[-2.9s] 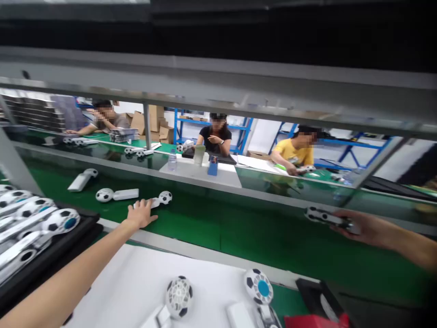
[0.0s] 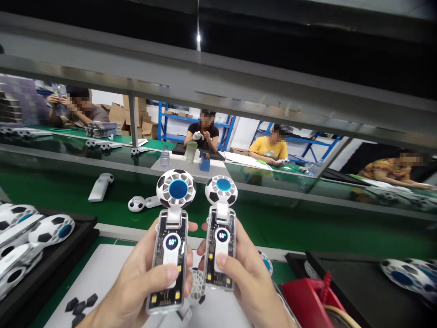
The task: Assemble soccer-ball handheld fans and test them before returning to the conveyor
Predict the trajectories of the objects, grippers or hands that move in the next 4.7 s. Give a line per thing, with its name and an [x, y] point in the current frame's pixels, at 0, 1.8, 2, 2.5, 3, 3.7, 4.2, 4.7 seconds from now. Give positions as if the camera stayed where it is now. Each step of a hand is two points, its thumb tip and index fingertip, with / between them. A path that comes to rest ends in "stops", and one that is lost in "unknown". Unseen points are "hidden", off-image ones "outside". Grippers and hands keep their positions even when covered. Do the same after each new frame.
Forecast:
soccer-ball handheld fan: [221, 233] [226, 218] [224, 216] [266, 236] stops
soccer-ball handheld fan: [171, 242] hidden [149, 199] [177, 208] stops
soccer-ball handheld fan: [143, 203] [143, 203] [143, 203] [191, 210] hidden [220, 306] [97, 320] [78, 273]
right hand: [218, 249]/[218, 214] [213, 200]/[215, 200] [213, 210]/[216, 208] [233, 238]/[229, 231] [163, 269]/[175, 217] [178, 271]/[174, 243] [214, 294]/[211, 281] outside/[260, 317]

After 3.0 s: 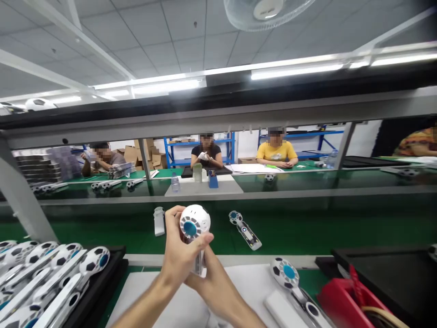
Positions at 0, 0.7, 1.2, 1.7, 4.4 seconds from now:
soccer-ball handheld fan: [193, 229] [193, 229] [193, 229] [193, 229] [231, 224]
soccer-ball handheld fan: [196, 237] [201, 256] [137, 323] [116, 298] [106, 315]
soccer-ball handheld fan: [159, 220] [159, 220] [159, 220] [159, 220] [184, 230]
left hand: [209, 228]/[185, 211] [209, 248]/[189, 212] [161, 285]/[155, 255] [122, 302]/[126, 270] [189, 239]/[174, 220]
right hand: [181, 274]/[186, 231] [192, 272]/[189, 255] [229, 296]/[228, 289] outside [222, 237]/[231, 208]

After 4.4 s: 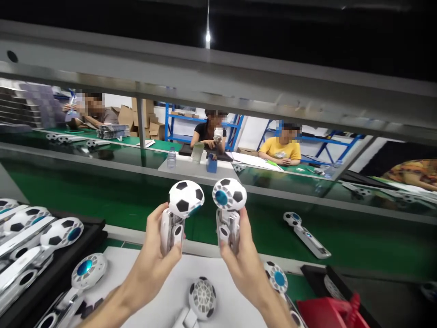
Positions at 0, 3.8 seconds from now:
soccer-ball handheld fan: [229, 217] [311, 295]
soccer-ball handheld fan: [178, 219] [278, 223]
left hand: [184, 235]/[168, 206] outside
right hand: [223, 237]/[238, 205] [258, 300]/[257, 274]

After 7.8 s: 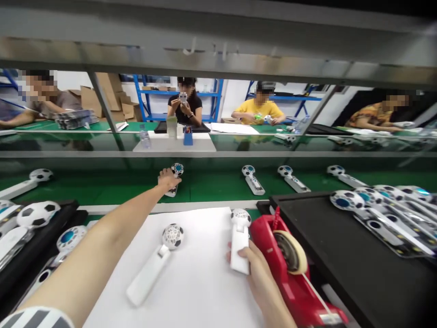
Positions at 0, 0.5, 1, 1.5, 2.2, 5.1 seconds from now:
soccer-ball handheld fan: [156, 264] [160, 258] [136, 266] [128, 283] [82, 320] hidden
soccer-ball handheld fan: [240, 241] [217, 238] [223, 252] [212, 261] [132, 241] hidden
soccer-ball handheld fan: [188, 202] [247, 174] stops
right hand: [237, 249]/[232, 239] [221, 257]/[227, 239] [225, 241]/[212, 257] [217, 245]/[198, 288] [140, 226]/[128, 239] unknown

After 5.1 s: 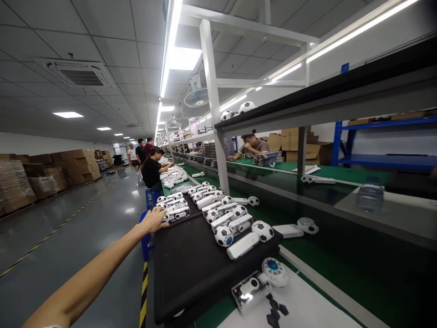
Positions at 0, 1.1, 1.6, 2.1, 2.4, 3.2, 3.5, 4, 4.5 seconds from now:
soccer-ball handheld fan: [295, 229] hidden hidden outside outside outside outside outside outside

